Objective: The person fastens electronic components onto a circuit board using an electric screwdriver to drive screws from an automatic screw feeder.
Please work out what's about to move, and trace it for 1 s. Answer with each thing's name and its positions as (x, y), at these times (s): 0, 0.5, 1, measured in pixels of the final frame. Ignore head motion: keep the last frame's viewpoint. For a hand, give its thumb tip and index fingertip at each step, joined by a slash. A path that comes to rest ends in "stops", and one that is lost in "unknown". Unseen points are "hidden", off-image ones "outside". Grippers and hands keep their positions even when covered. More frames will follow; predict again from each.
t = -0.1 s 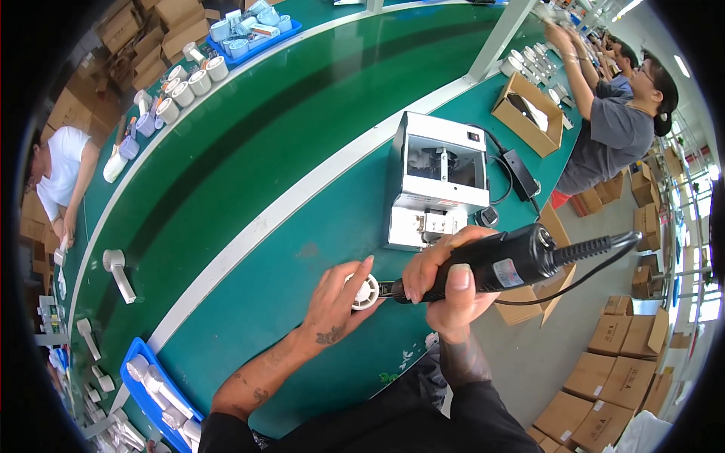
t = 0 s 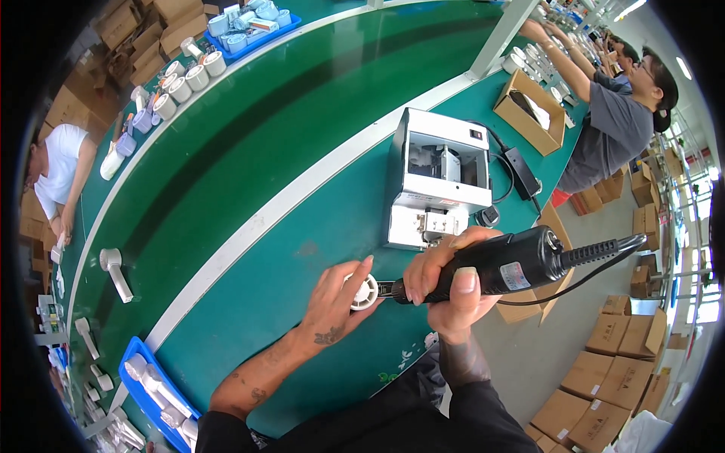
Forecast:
black electric screwdriver: (494, 266) (487, 284) (459, 318)
left hand: (377, 302)/(371, 257) (378, 304)/(375, 260) (368, 311)/(379, 280)
right hand: (468, 276)/(460, 234) (433, 307)/(445, 258) (412, 317)/(440, 277)

